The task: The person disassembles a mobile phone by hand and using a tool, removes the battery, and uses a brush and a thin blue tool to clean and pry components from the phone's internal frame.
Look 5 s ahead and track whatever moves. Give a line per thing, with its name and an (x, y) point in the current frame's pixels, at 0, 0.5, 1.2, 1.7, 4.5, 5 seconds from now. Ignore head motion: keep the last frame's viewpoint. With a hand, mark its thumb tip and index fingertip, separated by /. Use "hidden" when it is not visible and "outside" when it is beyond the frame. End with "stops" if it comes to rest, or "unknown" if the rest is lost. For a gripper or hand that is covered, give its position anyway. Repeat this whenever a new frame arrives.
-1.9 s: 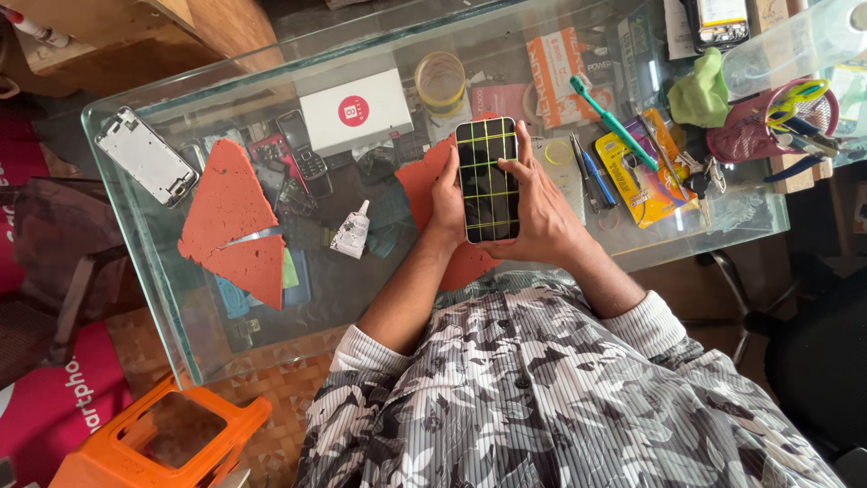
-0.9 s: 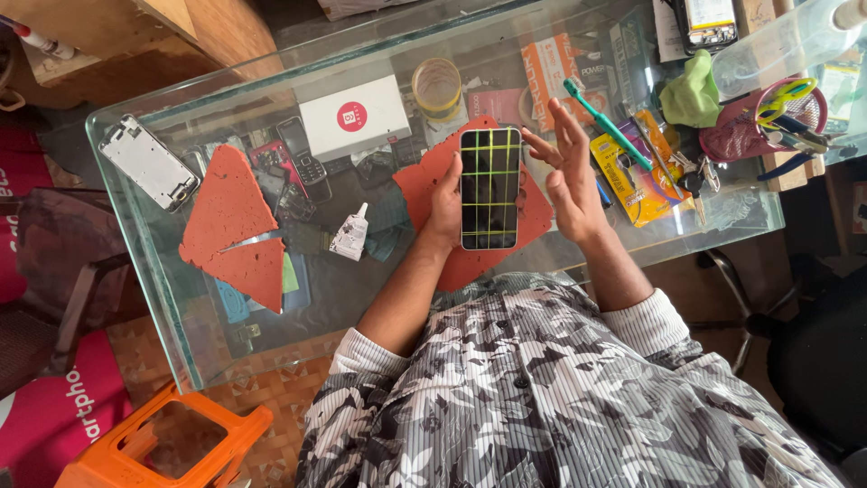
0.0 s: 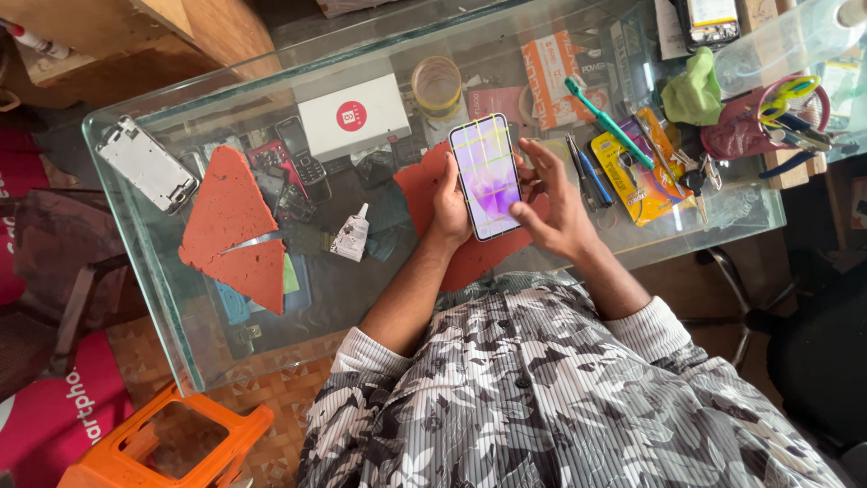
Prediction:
smartphone wrapped in yellow rubber bands: (488, 178) (531, 176) (688, 287) hidden hidden hidden
left hand: (444, 148)/(499, 138) (496, 145)/(547, 129) (497, 142)/(530, 102) (527, 142)/(549, 117) (549, 161)/(550, 156) (552, 165)/(553, 159)
right hand: (511, 208)/(535, 144) (508, 221)/(564, 156) (647, 297)/(710, 293) (601, 225)/(629, 196) unknown

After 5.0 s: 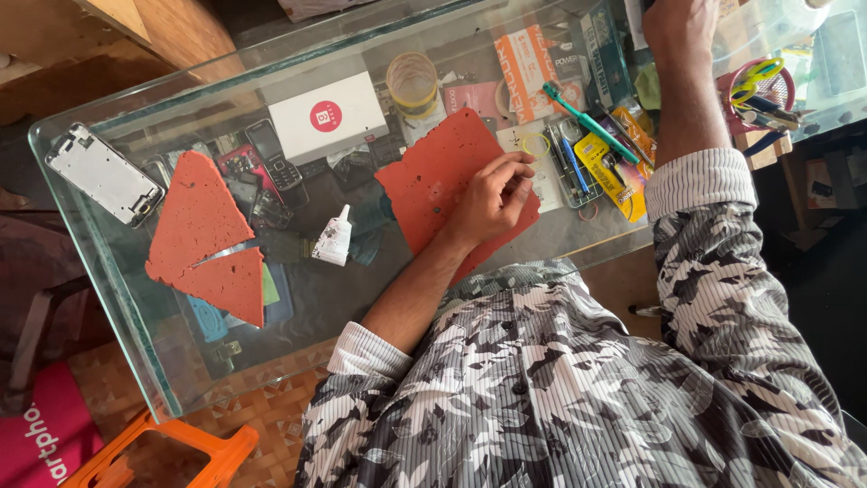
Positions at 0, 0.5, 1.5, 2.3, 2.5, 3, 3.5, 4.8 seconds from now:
opened phone frame with exposed internals: hidden hidden (419, 199) (421, 203) (425, 204) (431, 203) (442, 209) (455, 206)
white phone battery with yellow edges: hidden hidden (423, 212) (424, 216) (427, 216) (433, 217) (442, 224) (453, 220)
teal toothbrush: (591, 123) (591, 123) (591, 123) (591, 123) (591, 123) (591, 123) (580, 110) (498, 172)
loose yellow rubber band: (535, 145) (535, 145) (521, 137) (527, 100) (529, 89) (518, 124) (506, 165) (506, 165)
left hand: (532, 180)/(532, 173) (453, 155)/(428, 130) (420, 189)/(413, 165) (419, 194)/(417, 165) (423, 194)/(422, 173) (433, 199)/(430, 176) (443, 199)/(436, 194) (444, 169)/(443, 192)

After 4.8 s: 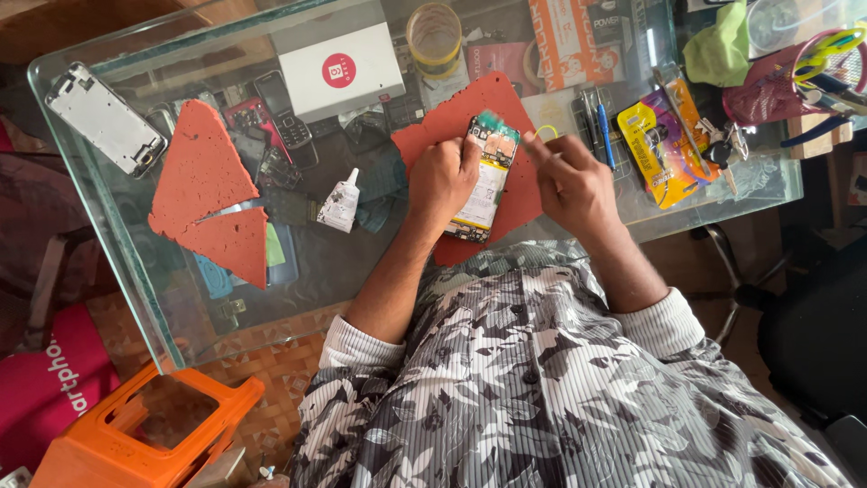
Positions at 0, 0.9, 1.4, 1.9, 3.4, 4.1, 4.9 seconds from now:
opened phone frame with exposed internals: (481, 179) (482, 179) (482, 179) (481, 178) (481, 170) (481, 162) (452, 164)
white phone battery with yellow edges: (478, 194) (479, 195) (480, 194) (479, 193) (482, 185) (498, 176) (526, 158)
teal toothbrush: (531, 145) (535, 139) (540, 142) (534, 152) (579, 94) (569, 105) (569, 105)
left hand: (474, 137)/(469, 162) (475, 132)/(465, 164) (476, 132)/(465, 163) (476, 131)/(466, 162) (475, 131)/(461, 165) (470, 131)/(477, 137) (443, 125)/(448, 136)
right hand: (545, 164)/(526, 137) (547, 160)/(529, 131) (553, 162)/(536, 136) (547, 170)/(530, 144) (578, 128)/(575, 89) (528, 165)/(538, 165) (554, 145)/(559, 131)

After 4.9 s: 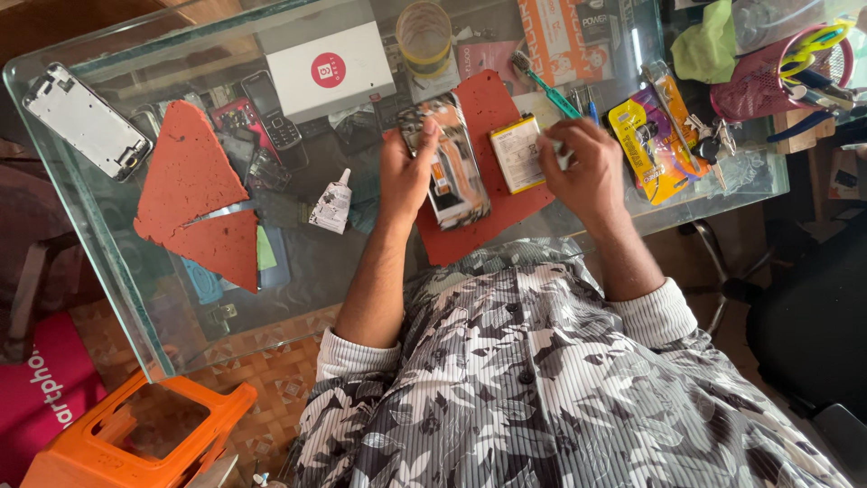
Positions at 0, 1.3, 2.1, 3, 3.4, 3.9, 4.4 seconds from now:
opened phone frame with exposed internals: (446, 161) (464, 174) (464, 182) (459, 185) stops
teal toothbrush: (557, 99) (516, 134) (503, 142) (545, 108) (546, 91) (550, 108) (553, 105)
left hand: (436, 122)/(441, 133) (467, 142)/(455, 147) (459, 135)/(447, 156) (459, 142)/(443, 159) (360, 82)/(353, 67) (354, 70)/(345, 53) (478, 148)/(470, 144)
right hand: (547, 141)/(552, 128) (532, 145)/(521, 126) (519, 151)/(506, 137) (557, 134)/(553, 103) (546, 136)/(550, 99) (543, 141)/(548, 112) (490, 172)/(491, 156)

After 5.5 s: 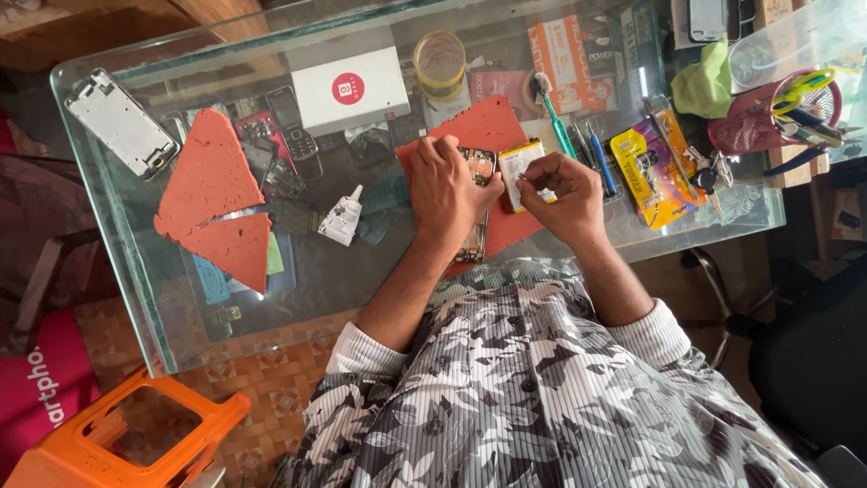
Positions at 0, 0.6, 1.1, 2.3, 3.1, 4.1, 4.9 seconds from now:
left hand: (497, 174)/(453, 143) (469, 165)/(472, 130) (472, 168)/(466, 134) (464, 161)/(465, 139) (465, 170)/(470, 145) (471, 170)/(473, 143) (471, 156)/(475, 141)
right hand: (522, 183)/(530, 174) (504, 180)/(508, 171) (489, 171)/(483, 156) (476, 165)/(466, 143) (475, 166)/(478, 156) (479, 165)/(484, 157) (484, 160)/(484, 136)

